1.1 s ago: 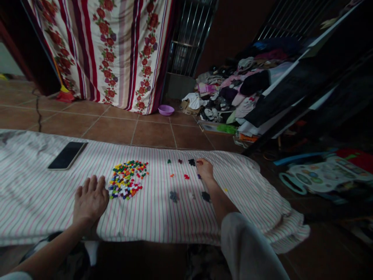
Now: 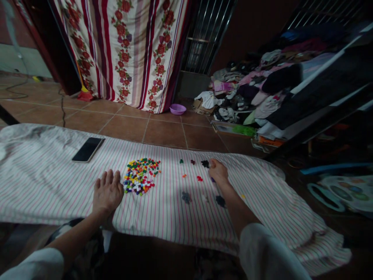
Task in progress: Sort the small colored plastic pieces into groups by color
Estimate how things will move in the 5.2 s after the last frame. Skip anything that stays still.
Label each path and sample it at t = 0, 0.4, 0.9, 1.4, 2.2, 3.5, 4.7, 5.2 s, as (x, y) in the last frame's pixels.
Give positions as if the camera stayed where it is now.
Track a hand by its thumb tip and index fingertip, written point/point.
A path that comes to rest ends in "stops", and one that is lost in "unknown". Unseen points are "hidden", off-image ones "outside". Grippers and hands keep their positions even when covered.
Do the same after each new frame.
small dark gray plastic piece: hidden hidden hidden hidden hidden (147, 172) (166, 191) (226, 205)
right hand: (213, 165)/(208, 159) (180, 161)/(173, 158) (144, 165)/(135, 162) (146, 164)/(138, 160) (139, 163)/(137, 162) (146, 172)/(149, 171) (166, 193)/(166, 190) (230, 211)/(226, 206)

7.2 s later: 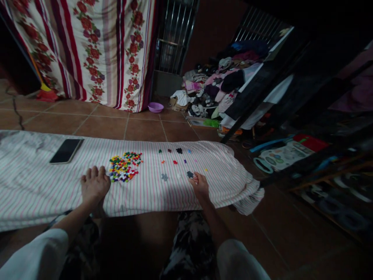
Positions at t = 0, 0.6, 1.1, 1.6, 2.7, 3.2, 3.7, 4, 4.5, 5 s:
left hand: (105, 175)/(103, 169) (104, 177)/(103, 172) (102, 182)/(102, 177) (103, 188)/(102, 178) (104, 188)/(102, 179) (103, 187)/(102, 178) stops
right hand: (190, 178)/(193, 174) (190, 178)/(193, 177) (192, 182)/(189, 181) (194, 184)/(192, 181) (197, 179)/(195, 174) (163, 170)/(159, 165) (129, 169)/(121, 167) (121, 169)/(113, 166) stops

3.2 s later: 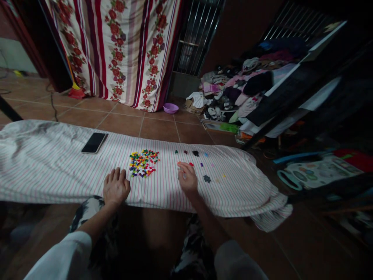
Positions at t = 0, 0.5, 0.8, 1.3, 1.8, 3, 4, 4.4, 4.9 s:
small gray plastic piece: hidden hidden hidden hidden hidden hidden (140, 158) (144, 157) (148, 158)
right hand: (181, 171)/(177, 166) (147, 166)/(140, 163) (140, 165)/(133, 162) (141, 165)/(134, 161) (140, 163)/(134, 162) (137, 162)/(132, 162) (141, 159)/(138, 160) (144, 155)/(143, 156) (149, 158)/(151, 159)

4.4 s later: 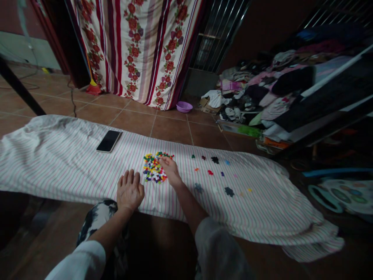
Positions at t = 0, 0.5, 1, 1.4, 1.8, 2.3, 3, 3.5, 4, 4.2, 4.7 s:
small gray plastic piece: (159, 160) (164, 163) (173, 167) (202, 174) (233, 195) (231, 198) (232, 195) (232, 195) hidden hidden hidden
right hand: (159, 159)/(158, 159) (165, 163)/(166, 163) (173, 167)/(174, 167) (204, 176)/(204, 176) (236, 199)/(233, 195) (234, 201)/(232, 199) (234, 201)/(231, 194) (233, 200)/(231, 194) (232, 198)/(232, 193) (235, 199)/(236, 194) (199, 177)/(196, 174)

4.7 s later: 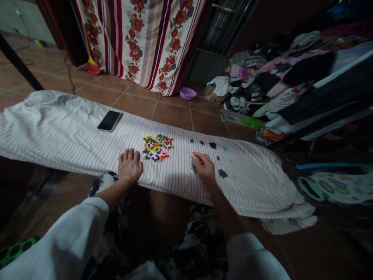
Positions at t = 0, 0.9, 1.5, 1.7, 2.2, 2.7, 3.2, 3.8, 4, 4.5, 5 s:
small dark gray plastic piece: hidden hidden hidden (151, 140) (177, 151) (206, 164) (226, 171) (220, 170) (221, 170) hidden hidden
right hand: (196, 157)/(193, 155) (153, 142)/(149, 142) stops

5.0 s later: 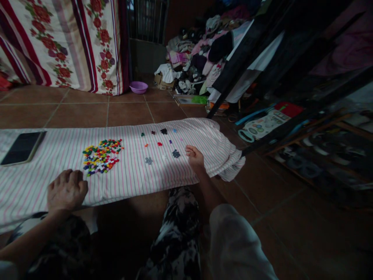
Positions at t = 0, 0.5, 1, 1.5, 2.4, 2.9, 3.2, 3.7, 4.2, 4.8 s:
right hand: (190, 151)/(186, 147) (194, 154)/(190, 150) (185, 153)/(181, 151) (192, 153)/(187, 150) (148, 162)/(145, 157) (146, 163)/(143, 158) (144, 163)/(140, 161) (155, 154)/(151, 151) (163, 159)/(160, 156) (169, 155)/(164, 152)

